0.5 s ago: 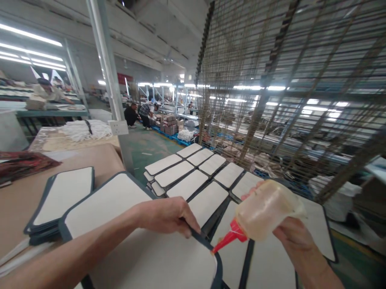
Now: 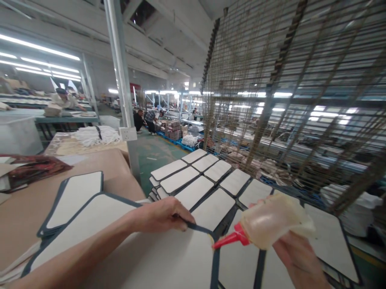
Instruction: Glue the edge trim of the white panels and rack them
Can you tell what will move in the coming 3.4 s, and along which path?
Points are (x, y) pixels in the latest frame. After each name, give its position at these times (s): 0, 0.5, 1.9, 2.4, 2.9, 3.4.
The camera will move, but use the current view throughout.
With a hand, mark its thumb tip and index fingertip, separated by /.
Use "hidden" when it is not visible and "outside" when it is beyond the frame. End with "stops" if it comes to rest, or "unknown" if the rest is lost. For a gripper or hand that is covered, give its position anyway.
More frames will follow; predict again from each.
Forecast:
white panel with dark trim: (157, 265) (138, 247) (136, 228) (148, 225) (146, 231) (138, 232)
glue bottle with red nozzle: (271, 221) (242, 214) (233, 213) (223, 191) (217, 199) (208, 206)
left hand: (189, 230)/(198, 234) (166, 209)/(171, 214) (152, 187)/(156, 188) (148, 193)/(146, 198) (142, 202)/(144, 207) (139, 199)/(139, 204)
right hand: (279, 224)/(266, 197) (244, 215)/(249, 195) (235, 216)/(241, 207) (224, 190)/(232, 183) (218, 199)/(226, 189) (210, 205)/(215, 195)

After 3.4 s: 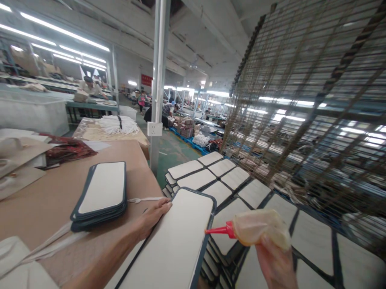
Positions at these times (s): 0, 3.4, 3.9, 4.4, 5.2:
white panel with dark trim: (175, 241) hidden (190, 181) (211, 201) (197, 213)
glue bottle with red nozzle: (258, 229) hidden hidden (240, 230) (302, 262)

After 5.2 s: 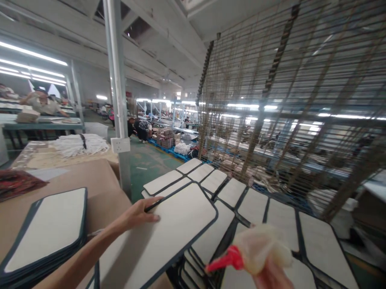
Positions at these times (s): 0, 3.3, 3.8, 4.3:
white panel with dark trim: (166, 229) (167, 230) (166, 220) (169, 218)
glue bottle with red nozzle: (258, 249) hidden hidden (240, 230)
left hand: (159, 219)/(167, 201) (161, 207)/(163, 196) (161, 201)/(168, 192) (165, 202)/(165, 191)

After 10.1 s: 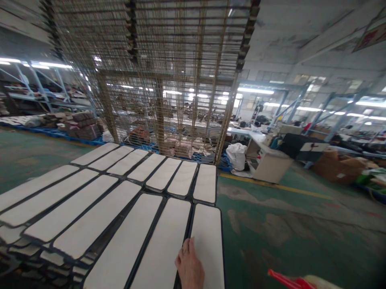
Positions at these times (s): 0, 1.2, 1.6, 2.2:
white panel with dark trim: (207, 245) (208, 246) (207, 247) (205, 256)
left hand: (191, 263)/(193, 240) (180, 264)/(191, 244) (188, 270)/(194, 254) (179, 270)/(192, 256)

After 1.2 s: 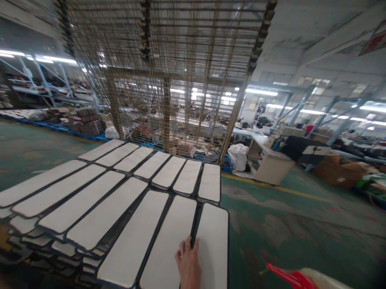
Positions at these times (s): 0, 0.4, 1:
white panel with dark trim: (213, 242) (212, 244) (211, 252)
left hand: (187, 258)/(197, 240) (195, 265)/(200, 250) (186, 264)/(198, 252)

